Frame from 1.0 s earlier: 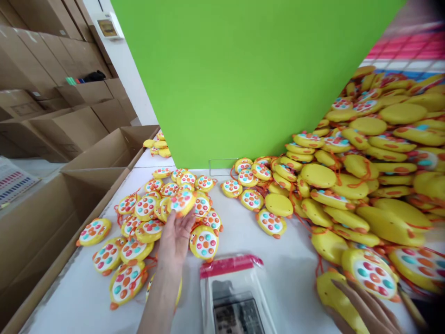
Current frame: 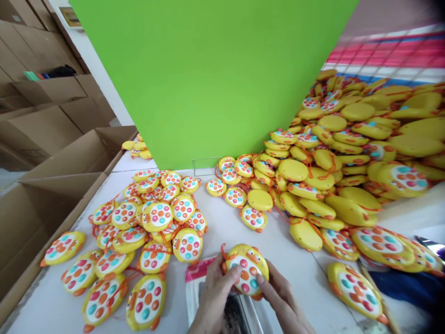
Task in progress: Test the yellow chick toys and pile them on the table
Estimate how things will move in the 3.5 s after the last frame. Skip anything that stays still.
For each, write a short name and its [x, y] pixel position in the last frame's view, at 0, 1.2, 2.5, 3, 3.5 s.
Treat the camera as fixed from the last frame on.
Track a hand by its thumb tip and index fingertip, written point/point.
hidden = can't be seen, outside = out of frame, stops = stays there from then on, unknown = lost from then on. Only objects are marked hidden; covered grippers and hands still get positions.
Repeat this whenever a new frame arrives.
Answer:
yellow chick toy with colored buttons: [246, 270] [206, 226] hidden hidden hidden
yellow chick toy with colored buttons: [355, 289] [355, 289] [261, 270] [257, 276] [253, 279]
right hand: [258, 272]/[247, 259] [299, 278]/[297, 262] [264, 290]/[255, 258] [268, 275]/[263, 252] [264, 270]/[255, 258]

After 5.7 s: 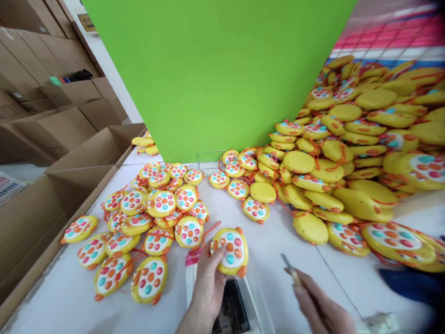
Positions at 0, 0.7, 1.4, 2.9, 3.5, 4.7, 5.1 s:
yellow chick toy with colored buttons: [229, 250] [219, 253] [221, 284] [223, 284] [221, 282] [214, 286] [218, 289]
small knife with wooden handle: hidden [252, 293] [253, 301] [257, 297] [258, 304] [273, 307] [273, 309]
left hand: [226, 243]/[222, 231] [215, 257]/[211, 244] [220, 278]/[211, 252] [225, 284]/[220, 257] [220, 278]/[217, 255] [212, 272]/[204, 258] [218, 276]/[209, 260]

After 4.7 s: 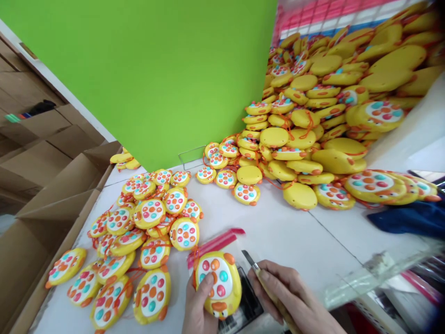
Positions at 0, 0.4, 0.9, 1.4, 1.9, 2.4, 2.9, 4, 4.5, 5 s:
yellow chick toy with colored buttons: [218, 282] [221, 284] [225, 288] [226, 285] [228, 289] [229, 291] [226, 282] stops
small knife with wooden handle: [264, 280] [265, 282] [268, 282] [308, 239] [298, 230] [289, 238] [273, 262] [261, 271] [261, 285] [259, 290]
left hand: [212, 268]/[204, 256] [218, 269]/[209, 257] [225, 270]/[220, 258] [228, 272]/[221, 257] [227, 275]/[225, 263] [224, 274]/[218, 261] [222, 266]/[220, 255] [218, 254]/[224, 256] [237, 275]/[240, 287] [235, 279]/[236, 296]
right hand: [261, 267]/[257, 292] [262, 268]/[248, 255] [264, 268]/[252, 259] [319, 242]/[301, 240] [305, 232]/[298, 240] [287, 237]/[290, 244] [262, 252]/[268, 274] [258, 268]/[264, 287] [262, 286]/[262, 300] [262, 299]/[265, 312]

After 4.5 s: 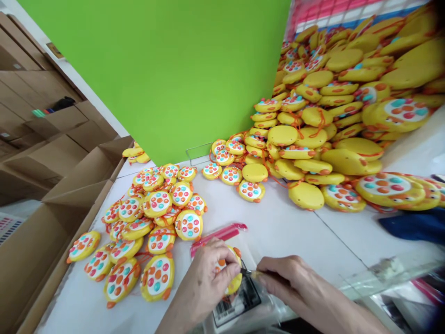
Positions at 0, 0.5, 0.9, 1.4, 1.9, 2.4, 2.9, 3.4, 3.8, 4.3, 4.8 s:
yellow chick toy with colored buttons: [224, 269] [224, 270] [223, 269] [222, 269] [222, 267] [221, 268] [221, 268] [221, 269] [223, 267] [218, 258] [213, 257]
small knife with wooden handle: [259, 275] [257, 279] [254, 285] [251, 287] [252, 292] [252, 295] [250, 293] [249, 281] [253, 267] [249, 264] [252, 257]
left hand: [236, 263]/[239, 274] [234, 267]/[234, 281] [232, 271]/[231, 284] [229, 277]/[230, 288] [230, 280]/[229, 292] [230, 280]/[226, 291] [228, 280]/[227, 288] [218, 256]/[221, 247] [218, 274]/[202, 249] [217, 255]/[205, 238] [209, 252]/[202, 238]
right hand: [260, 275]/[259, 288] [258, 286]/[261, 299] [254, 287]/[264, 309] [250, 285]/[265, 309] [246, 293]/[269, 320] [246, 292]/[270, 325] [245, 288]/[267, 315] [257, 284]/[251, 278] [249, 264]/[252, 279] [242, 255]/[248, 278] [256, 263]/[243, 249]

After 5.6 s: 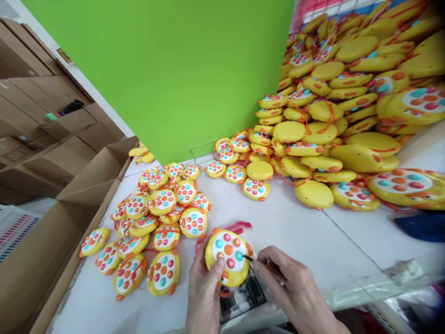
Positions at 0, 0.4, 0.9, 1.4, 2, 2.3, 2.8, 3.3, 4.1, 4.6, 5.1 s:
yellow chick toy with colored buttons: [227, 257] [229, 259] [230, 261] [231, 261] [235, 268] [235, 270] [237, 273] [235, 275] [239, 280] stops
small knife with wooden handle: [264, 266] [266, 267] [268, 259] [269, 263] [269, 261] [269, 261] [274, 265] [273, 271] [270, 275] stops
left hand: [225, 253]/[215, 234] [225, 255]/[214, 234] [226, 256]/[216, 236] [227, 259]/[218, 237] [238, 275]/[209, 243] [241, 277]/[211, 244] [244, 278]/[217, 245] [241, 282]/[214, 248] [248, 290]/[222, 253] [241, 287]/[214, 251] [243, 290]/[216, 254]
right hand: [255, 262]/[257, 270] [257, 261]/[258, 269] [257, 252]/[260, 265] [259, 259]/[261, 267] [256, 257]/[262, 269] [255, 255]/[266, 273] [266, 260]/[257, 256] [260, 264]/[258, 255] [257, 268]/[263, 274] [262, 272]/[263, 280] [261, 273]/[258, 274]

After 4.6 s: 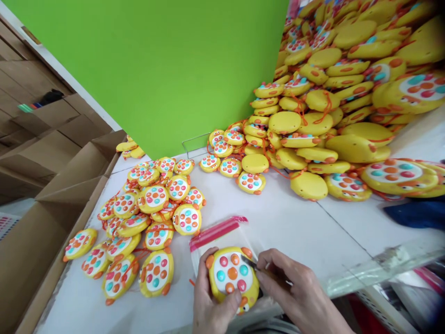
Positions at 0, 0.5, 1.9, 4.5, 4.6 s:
yellow chick toy with colored buttons: [233, 277] [234, 278] [230, 289] [125, 199] [129, 198]
small knife with wooden handle: [266, 272] [265, 271] [259, 276] [279, 235] [291, 237]
left hand: [238, 285]/[209, 248] [240, 288]/[211, 250] [238, 296]/[212, 260] [124, 199]/[120, 198] [124, 200]/[119, 197]
right hand: [259, 268]/[261, 276] [258, 270]/[255, 270] [254, 272]/[251, 278] [265, 213]/[258, 209] [265, 201]/[255, 192]

